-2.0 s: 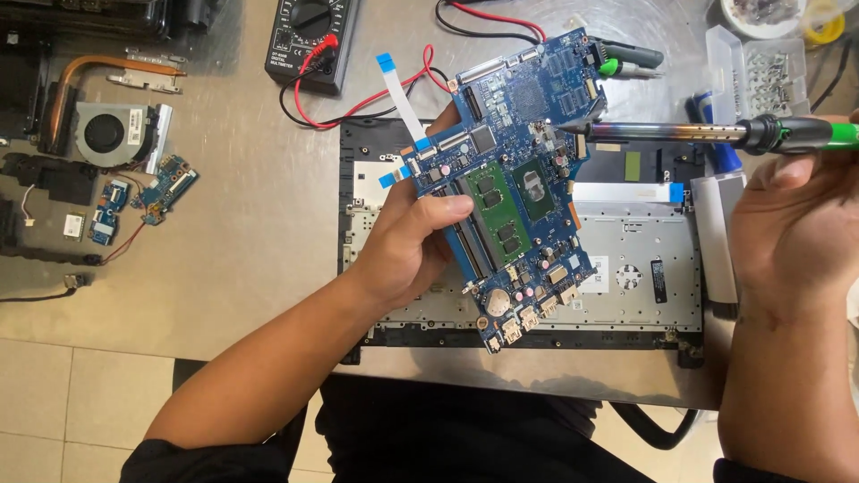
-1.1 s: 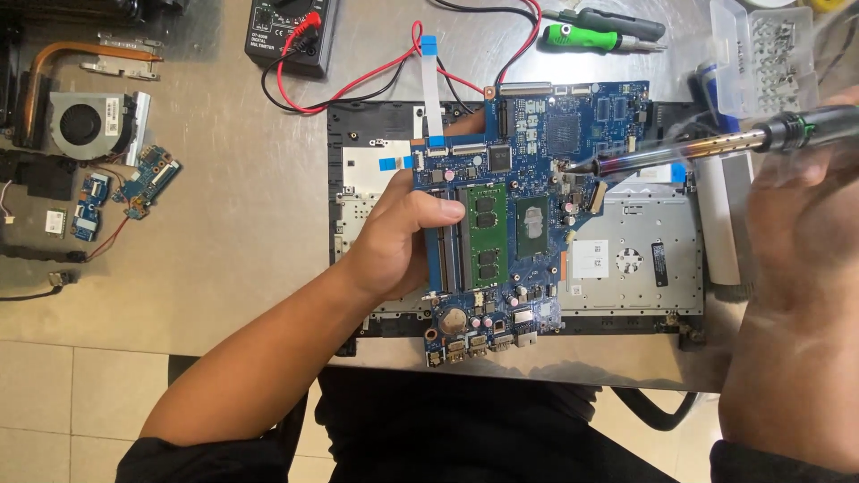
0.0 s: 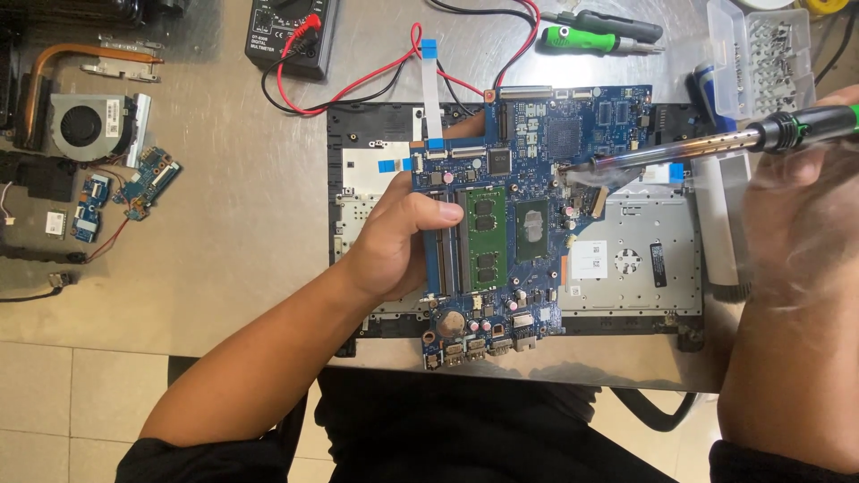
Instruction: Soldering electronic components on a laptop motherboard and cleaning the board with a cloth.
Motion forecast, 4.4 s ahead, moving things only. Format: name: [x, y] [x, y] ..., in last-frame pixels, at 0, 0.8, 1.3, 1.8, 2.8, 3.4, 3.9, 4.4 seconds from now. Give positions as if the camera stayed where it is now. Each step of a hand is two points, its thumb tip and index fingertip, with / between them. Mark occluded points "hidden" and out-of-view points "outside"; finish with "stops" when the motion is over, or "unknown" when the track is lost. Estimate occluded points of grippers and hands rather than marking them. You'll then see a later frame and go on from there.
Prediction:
blue laptop motherboard: [517, 221] [517, 220] [518, 220] [518, 220] [516, 221] [515, 217] [518, 198] [522, 200]
green-handled soldering iron: [765, 136] [766, 135] [767, 133] [767, 133] hidden [834, 91] [776, 118] [769, 120]
left hand: [454, 210]/[486, 142] [455, 208]/[484, 140] [456, 206]/[484, 135] [456, 207]/[485, 133] [455, 209]/[484, 136] [444, 192]/[472, 125] [459, 209]/[480, 129] [463, 217]/[488, 144]
right hand: [840, 137]/[857, 118] outside/[816, 137] outside/[818, 131] outside/[817, 133] unknown

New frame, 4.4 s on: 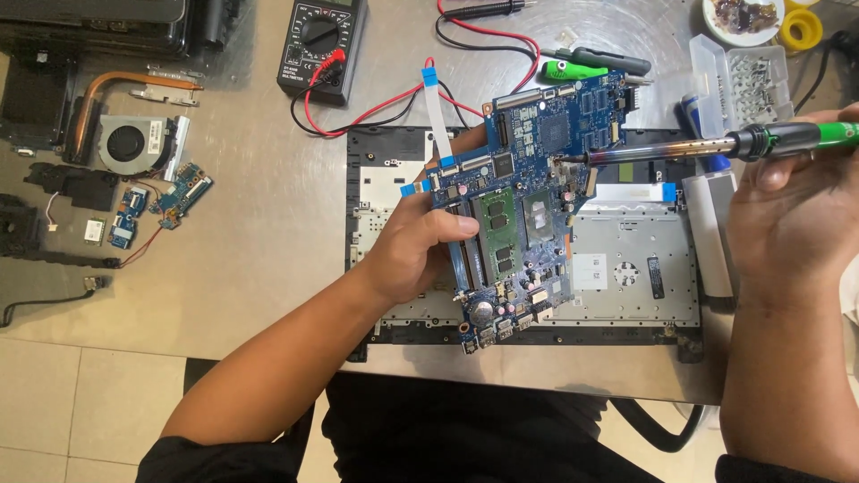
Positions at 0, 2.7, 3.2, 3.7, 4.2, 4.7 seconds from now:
blue laptop motherboard: [523, 209] [491, 137] [512, 137] [518, 163] [544, 198] [531, 184]
left hand: [471, 222]/[493, 160] [431, 196]/[445, 170] [446, 186]/[453, 175] [452, 189]/[461, 200] [477, 208]/[501, 150] [463, 197]/[473, 159]
right hand: outside/[835, 115] outside unknown

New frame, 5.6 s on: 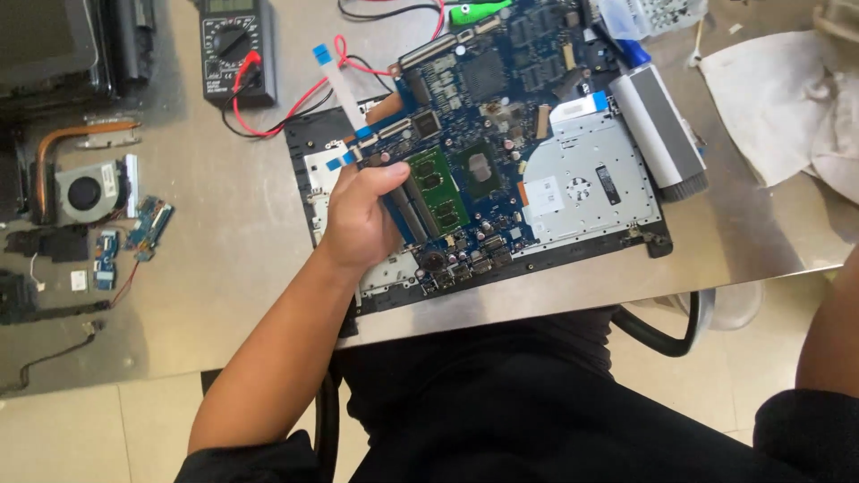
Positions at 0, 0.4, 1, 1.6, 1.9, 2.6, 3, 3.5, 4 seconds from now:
blue laptop motherboard: [463, 150] [479, 168] [488, 188] [493, 188] [495, 181] [493, 172] [480, 153] [468, 166] [471, 169]
stained off-white cloth: [840, 94] [628, 199] [575, 218] [581, 219] [581, 209] outside [745, 135] stops
left hand: [404, 177]/[411, 132] [421, 184]/[435, 105] [440, 196]/[447, 122] [446, 194]/[455, 124] [446, 189]/[454, 120] [432, 178]/[439, 104] [436, 186]/[427, 93] [418, 177]/[414, 95] [418, 174]/[421, 97]

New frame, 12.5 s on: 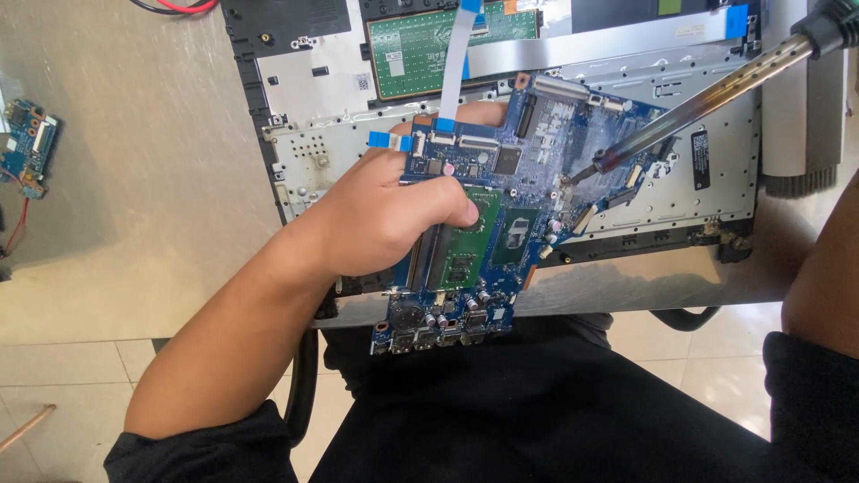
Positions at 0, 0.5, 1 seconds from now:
blue laptop motherboard: [503, 215] [536, 172] outside
left hand: [473, 203]/[506, 172] [481, 164]/[490, 174] outside/[608, 376]

